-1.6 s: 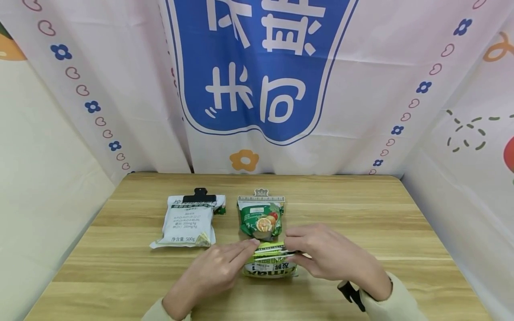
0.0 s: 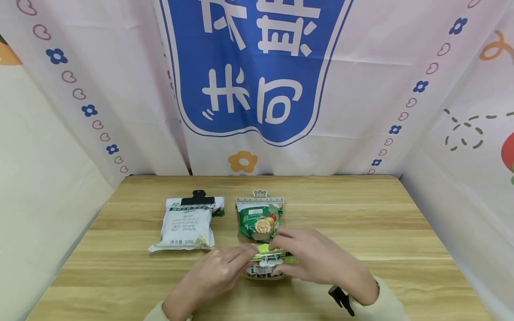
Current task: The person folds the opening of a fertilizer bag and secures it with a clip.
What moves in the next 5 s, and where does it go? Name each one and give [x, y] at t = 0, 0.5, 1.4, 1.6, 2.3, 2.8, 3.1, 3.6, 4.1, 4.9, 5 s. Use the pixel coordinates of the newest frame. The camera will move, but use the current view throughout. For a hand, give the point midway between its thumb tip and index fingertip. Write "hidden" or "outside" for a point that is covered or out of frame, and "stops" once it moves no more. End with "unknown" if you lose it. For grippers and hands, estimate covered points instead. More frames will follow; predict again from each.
yellow-green fertilizer bag: [267, 266] [271, 266] [271, 267] [272, 266] [286, 259] [303, 248] [313, 239] [327, 230] [329, 223] stops
white bag clip: [271, 257] [273, 257] [272, 258] [273, 257] [287, 251] [303, 233] [316, 220] [331, 202] [330, 193] [325, 197] [325, 197]
left hand: [249, 257] [249, 257] [249, 257] [250, 257] [263, 249] [279, 234] [292, 222] [311, 205] [312, 195] [307, 199] [307, 199]
right hand: [265, 262] [296, 247] [271, 270] [268, 270] [281, 262] [300, 252] [313, 249] [326, 238] [331, 229] stops

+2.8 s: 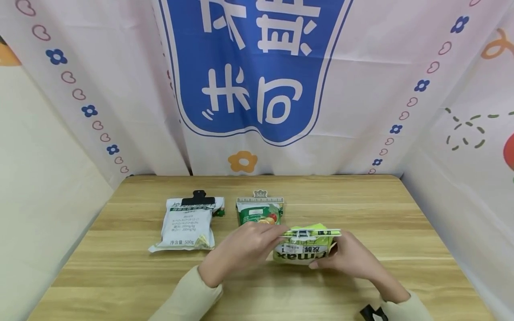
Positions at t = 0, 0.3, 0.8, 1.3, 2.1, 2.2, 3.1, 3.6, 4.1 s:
yellow-green fertilizer bag: [304, 248] [314, 240] [327, 230] [330, 223] stops
white bag clip: [304, 234] [317, 220] [332, 202] [331, 193] [326, 197] stops
left hand: [280, 234] [293, 222] [311, 205] [313, 195] [307, 199] stops
right hand: [301, 252] [314, 249] [327, 238] [332, 229] [332, 230] [332, 230] [337, 234] stops

